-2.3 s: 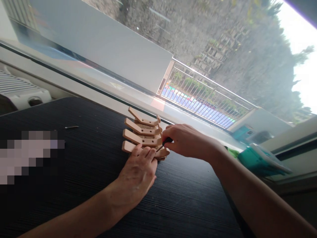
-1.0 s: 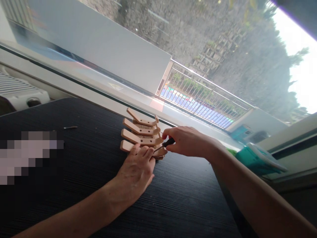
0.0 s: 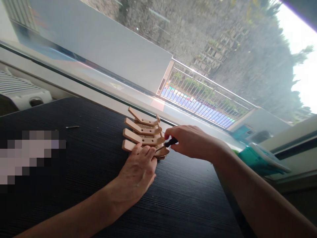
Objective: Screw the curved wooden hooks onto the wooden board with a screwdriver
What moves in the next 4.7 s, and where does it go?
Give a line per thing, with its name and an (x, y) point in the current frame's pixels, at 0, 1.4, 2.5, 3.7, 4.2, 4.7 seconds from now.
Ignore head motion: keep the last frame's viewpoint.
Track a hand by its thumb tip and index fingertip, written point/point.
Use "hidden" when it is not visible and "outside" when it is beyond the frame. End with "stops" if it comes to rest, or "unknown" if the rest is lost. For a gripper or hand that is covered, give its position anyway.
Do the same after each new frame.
left hand: (156, 172)/(158, 161) (149, 154)/(150, 154) (149, 151)/(149, 157) (153, 170)/(155, 160) stops
right hand: (172, 145)/(166, 142) (169, 145)/(170, 148) (160, 151)/(164, 155) (171, 145)/(166, 144) (166, 146)/(165, 146) (167, 142)/(162, 145)

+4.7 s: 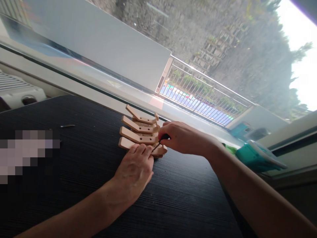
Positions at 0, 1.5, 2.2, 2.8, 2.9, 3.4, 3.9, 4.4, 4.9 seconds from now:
right hand: (165, 140)/(160, 144) (167, 142)/(160, 143) (169, 140)/(162, 140) (167, 140)/(162, 136) (168, 140)/(163, 139) (163, 137)/(166, 143) (163, 133)/(161, 135) (162, 131)/(163, 135) (169, 132)/(166, 135)

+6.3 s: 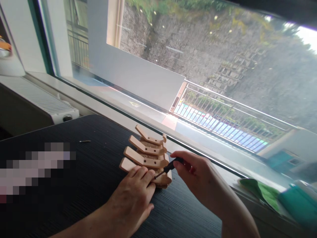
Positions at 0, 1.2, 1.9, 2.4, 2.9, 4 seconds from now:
right hand: (176, 162)/(170, 160) (173, 157)/(172, 163) (172, 159)/(173, 165) (175, 163)/(169, 162) (170, 160)/(171, 163) (167, 160)/(160, 154)

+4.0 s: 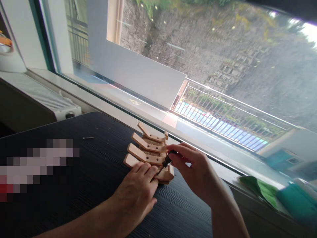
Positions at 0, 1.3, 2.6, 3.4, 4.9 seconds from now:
left hand: (158, 199)/(159, 185) (157, 198)/(160, 186) (157, 200)/(160, 184) (158, 199)/(159, 185) (152, 174)/(154, 176)
right hand: (171, 156)/(163, 150) (174, 159)/(162, 151) (171, 159)/(160, 154) (169, 159)/(160, 152) (168, 158)/(168, 157)

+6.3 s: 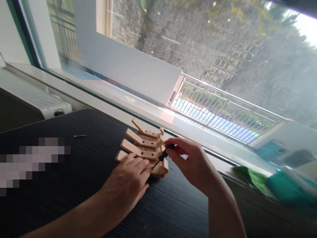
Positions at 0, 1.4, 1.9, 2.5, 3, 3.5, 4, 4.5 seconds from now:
left hand: (147, 182)/(154, 169) (151, 185)/(157, 175) stops
right hand: (168, 150)/(163, 146) (170, 149)/(161, 144) (168, 147)/(164, 148) (168, 149)/(166, 150) (170, 146)/(168, 151) (171, 151)/(164, 147) (169, 149)/(169, 153) (168, 148)/(170, 151)

